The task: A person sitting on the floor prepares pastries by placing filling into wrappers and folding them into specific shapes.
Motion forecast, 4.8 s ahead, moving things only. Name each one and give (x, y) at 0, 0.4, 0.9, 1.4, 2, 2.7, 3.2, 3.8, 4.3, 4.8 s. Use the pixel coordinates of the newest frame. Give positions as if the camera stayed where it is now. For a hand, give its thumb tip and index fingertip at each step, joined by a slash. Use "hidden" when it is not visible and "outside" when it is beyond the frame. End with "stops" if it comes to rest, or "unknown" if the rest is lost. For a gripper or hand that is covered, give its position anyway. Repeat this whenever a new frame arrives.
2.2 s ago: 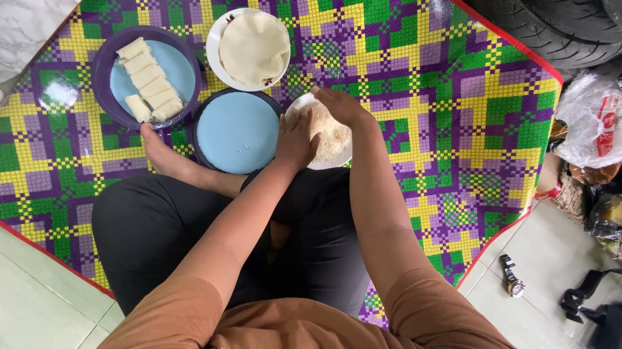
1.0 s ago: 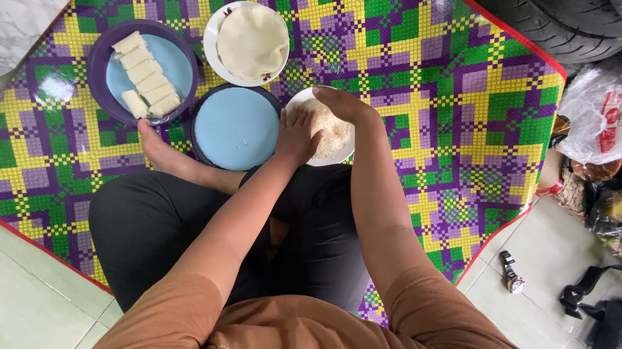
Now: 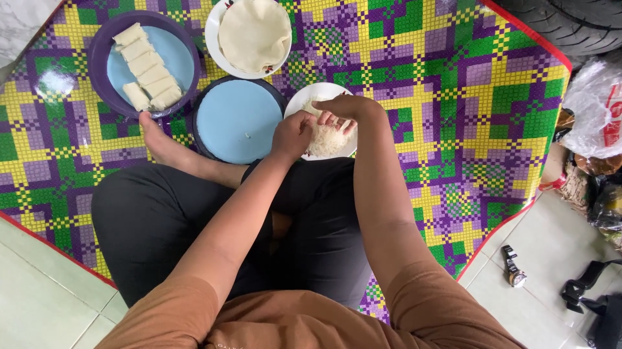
pale shredded filling: (327, 133) (325, 133) (328, 132) (324, 117) (320, 122) (320, 120) (320, 121) (321, 122) (322, 117) (323, 115)
left hand: (309, 127)/(314, 122) (299, 123)/(304, 114) (310, 129)/(313, 115) (313, 117)/(311, 97) (304, 115)/(297, 104) (297, 116)/(290, 118) (303, 111)/(296, 116) (297, 107)/(302, 112) (299, 101)/(301, 104) (292, 101)/(306, 101)
right hand: (311, 106)/(322, 124) (317, 103)/(333, 114) (320, 99)/(336, 103) (324, 91)/(331, 89) (308, 105)/(319, 120) (318, 99)/(327, 96) (310, 97)/(320, 102) (312, 97)/(316, 103) (319, 77)/(325, 89) (322, 69)/(325, 88)

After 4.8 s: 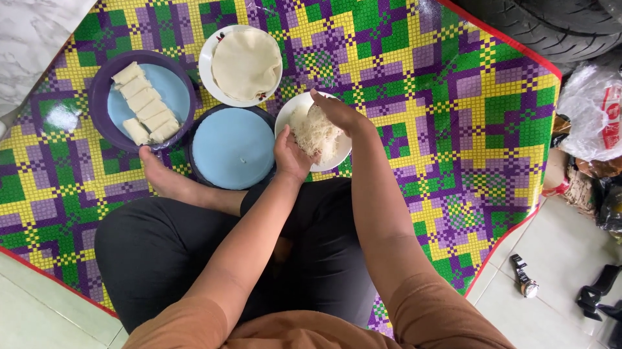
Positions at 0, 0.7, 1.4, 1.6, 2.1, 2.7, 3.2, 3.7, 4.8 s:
left hand: (285, 120)/(299, 119) (279, 120)/(295, 117) (279, 124)/(297, 120) (278, 124)/(296, 120) (277, 123)/(297, 121) (301, 124)/(301, 118) (324, 141)/(315, 129) (324, 143)/(310, 124) (301, 122)/(289, 125)
right hand: (311, 88)/(316, 105) (317, 85)/(315, 104) (319, 84)/(314, 109) (317, 84)/(310, 108) (312, 82)/(303, 105) (315, 101)/(322, 106) (314, 100)/(324, 107) (314, 103)/(326, 109) (309, 104)/(323, 112)

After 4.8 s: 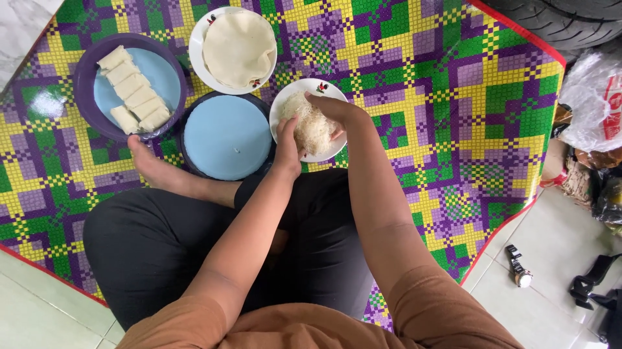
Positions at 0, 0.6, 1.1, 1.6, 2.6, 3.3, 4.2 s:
left hand: (297, 111)/(284, 115) (290, 102)/(291, 111) (281, 108)/(294, 109) (279, 103)/(292, 103) (275, 100)/(290, 104) (270, 97)/(282, 105) (268, 106)/(293, 103)
right hand: (305, 93)/(319, 101) (304, 99)/(317, 100) (306, 94)/(312, 105) (307, 88)/(317, 101) (304, 87)/(315, 95) (303, 93)/(316, 95) (323, 115)/(307, 96)

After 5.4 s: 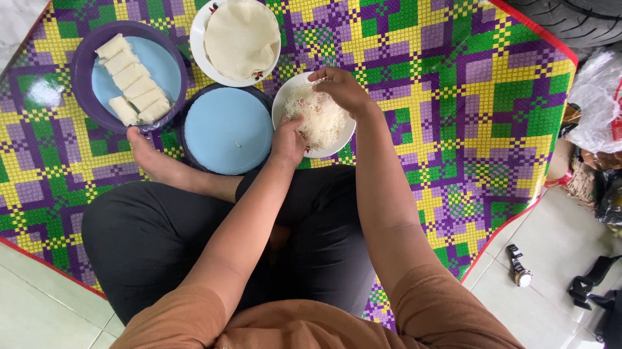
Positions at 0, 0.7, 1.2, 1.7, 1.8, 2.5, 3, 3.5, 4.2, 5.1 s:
pale shredded filling: (318, 117) (319, 119) (320, 118) (317, 116) (319, 117) (316, 109) (319, 111) (320, 105) (325, 110) (320, 111)
left hand: (304, 116)/(294, 104) (304, 121)/(310, 107) (307, 115)/(313, 103) (301, 106)/(306, 94) (301, 108)/(303, 94) (340, 121)/(333, 104) (307, 115)/(299, 96) (304, 107)/(300, 92) (304, 103)/(299, 90) (295, 104)/(299, 92)
right hand: (315, 90)/(309, 81) (316, 87)/(311, 92) (325, 74)/(313, 85) (321, 97)/(319, 93) (325, 90)/(325, 86) (338, 89)/(337, 92) (334, 99)/(326, 120) (321, 107)/(321, 121) (333, 87)/(336, 89) (315, 70)/(319, 76)

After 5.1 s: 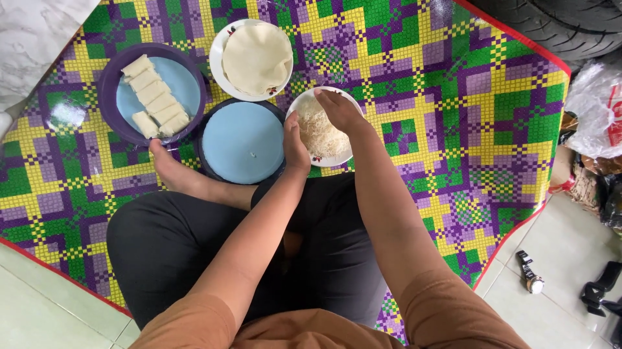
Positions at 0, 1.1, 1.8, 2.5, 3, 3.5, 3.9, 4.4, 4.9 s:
left hand: (296, 123)/(300, 111) (296, 120)/(296, 109) (290, 120)/(293, 108) (287, 121)/(288, 111) (291, 121)/(294, 109) (297, 132)/(293, 127) stops
right hand: (315, 90)/(320, 95) (307, 106)/(308, 124) (311, 111)/(310, 105) (304, 121)/(301, 117) (313, 113)/(314, 103) (328, 109)/(339, 108) (320, 107)/(332, 110) (315, 109)/(329, 109) (312, 110)/(323, 114)

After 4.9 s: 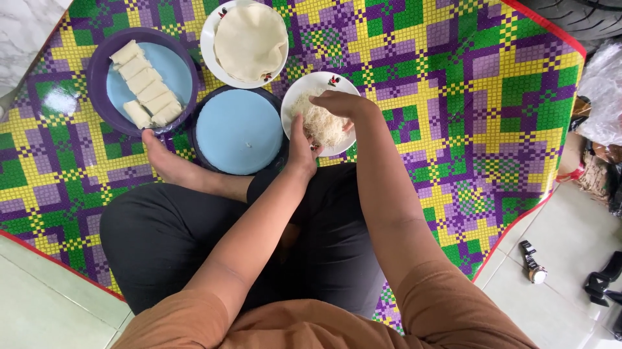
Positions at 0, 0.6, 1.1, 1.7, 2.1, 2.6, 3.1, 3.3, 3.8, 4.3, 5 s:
left hand: (299, 112)/(296, 116) (291, 103)/(303, 106) (291, 103)/(303, 108) (293, 104)/(305, 101) (296, 104)/(305, 101) (298, 104)/(307, 103) (308, 108)/(304, 106) (312, 111)/(301, 107) (318, 127)/(301, 109) (318, 133)/(303, 108) (312, 135)/(304, 109)
right hand: (310, 97)/(322, 101) (312, 97)/(320, 100) (318, 95)/(321, 101) (320, 90)/(321, 98) (319, 91)/(321, 96) (314, 105)/(323, 107) (329, 119)/(322, 103) (332, 119)/(324, 102) (344, 113)/(325, 100) (348, 107)/(330, 93) (327, 101)/(329, 100)

